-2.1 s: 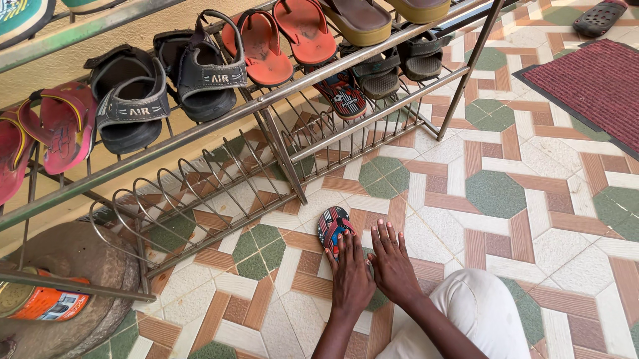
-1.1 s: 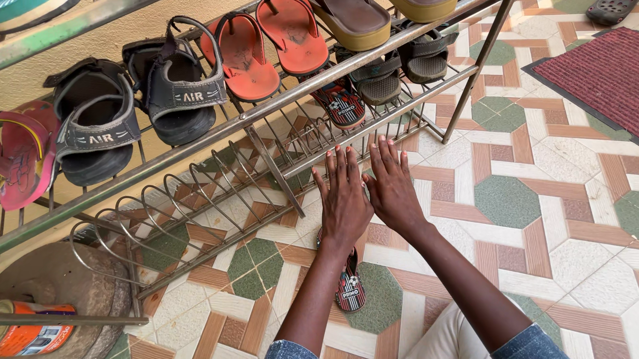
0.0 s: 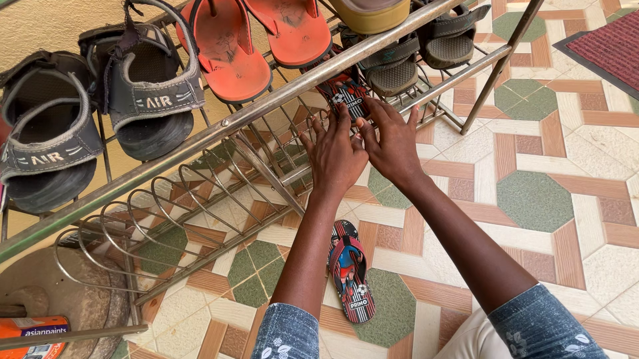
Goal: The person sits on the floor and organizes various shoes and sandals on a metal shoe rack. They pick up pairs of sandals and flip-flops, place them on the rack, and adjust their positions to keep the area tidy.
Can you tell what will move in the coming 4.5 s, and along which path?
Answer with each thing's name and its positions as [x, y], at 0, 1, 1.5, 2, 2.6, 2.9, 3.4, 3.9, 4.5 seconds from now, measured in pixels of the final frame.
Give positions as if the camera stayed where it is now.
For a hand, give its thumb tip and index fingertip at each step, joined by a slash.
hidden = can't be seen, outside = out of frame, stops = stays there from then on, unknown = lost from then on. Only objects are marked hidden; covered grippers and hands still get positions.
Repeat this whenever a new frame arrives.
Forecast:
red and blue printed flip-flop: [344, 95] [363, 123] [406, 193] [394, 237] [386, 248] [384, 249] [383, 249] [385, 249] [387, 256]
left hand: [354, 142]/[339, 103] [374, 189]/[362, 158] [401, 274]/[398, 237] [397, 297]/[389, 268] [391, 306]/[384, 280] [397, 311]/[386, 284] [403, 313]/[387, 287] [402, 314]/[385, 284] [407, 297]/[389, 266]
right hand: [361, 122]/[367, 99] [389, 182]/[389, 174] [422, 265]/[423, 250] [413, 288]/[414, 277] [404, 293]/[406, 282] [405, 298]/[408, 282] [407, 302]/[407, 284] [405, 301]/[408, 284] [411, 286]/[423, 258]

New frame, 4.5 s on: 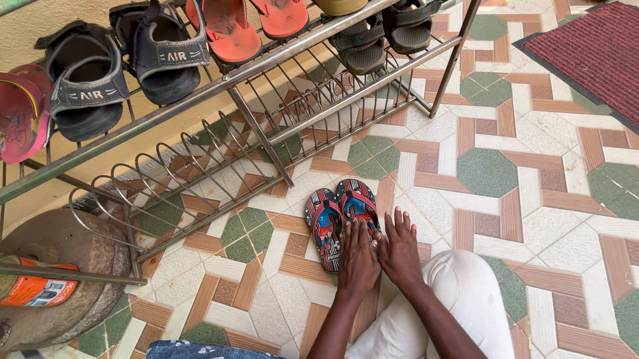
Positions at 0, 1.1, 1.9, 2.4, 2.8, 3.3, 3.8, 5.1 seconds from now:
grey-green strap sandal: [358, 45] [358, 45] [358, 45] [358, 45] [358, 46] [360, 45] [376, 54] [409, 148]
left hand: [374, 243]/[360, 220] [379, 179]/[362, 150] [362, 106]/[345, 72] [356, 76]/[332, 37] [356, 75]/[338, 36] [358, 79]/[344, 37] [372, 106]/[364, 66] [401, 204]/[395, 174]
right hand: [379, 237]/[389, 214] [385, 173]/[399, 144] [368, 100]/[381, 64] [359, 79]/[378, 29] [357, 77]/[377, 19] [362, 82]/[375, 24] [376, 114]/[402, 62] [404, 210]/[427, 180]

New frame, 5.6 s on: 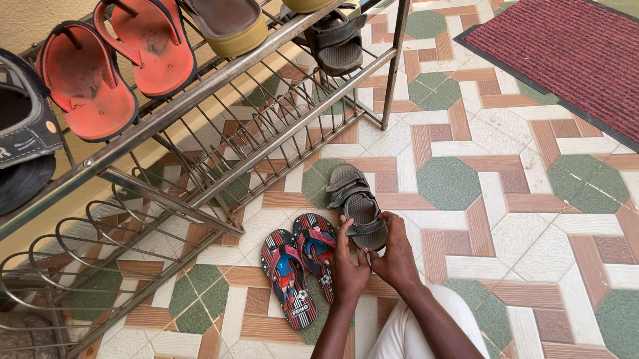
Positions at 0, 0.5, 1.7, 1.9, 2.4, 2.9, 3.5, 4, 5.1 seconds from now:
left hand: [364, 250]/[349, 218] [365, 256]/[348, 226] [363, 253]/[339, 224] [365, 246]/[338, 216] [364, 227]/[336, 196] [360, 196]/[333, 163] [351, 154]/[326, 116] [341, 104]/[311, 68] [324, 79]/[306, 19]
right hand: [367, 251]/[381, 215] [370, 255]/[380, 224] [367, 243]/[387, 211] [369, 238]/[391, 207] [368, 220]/[392, 187] [364, 188]/[386, 154] [354, 146]/[378, 109] [343, 98]/[365, 56] [320, 79]/[347, 12]

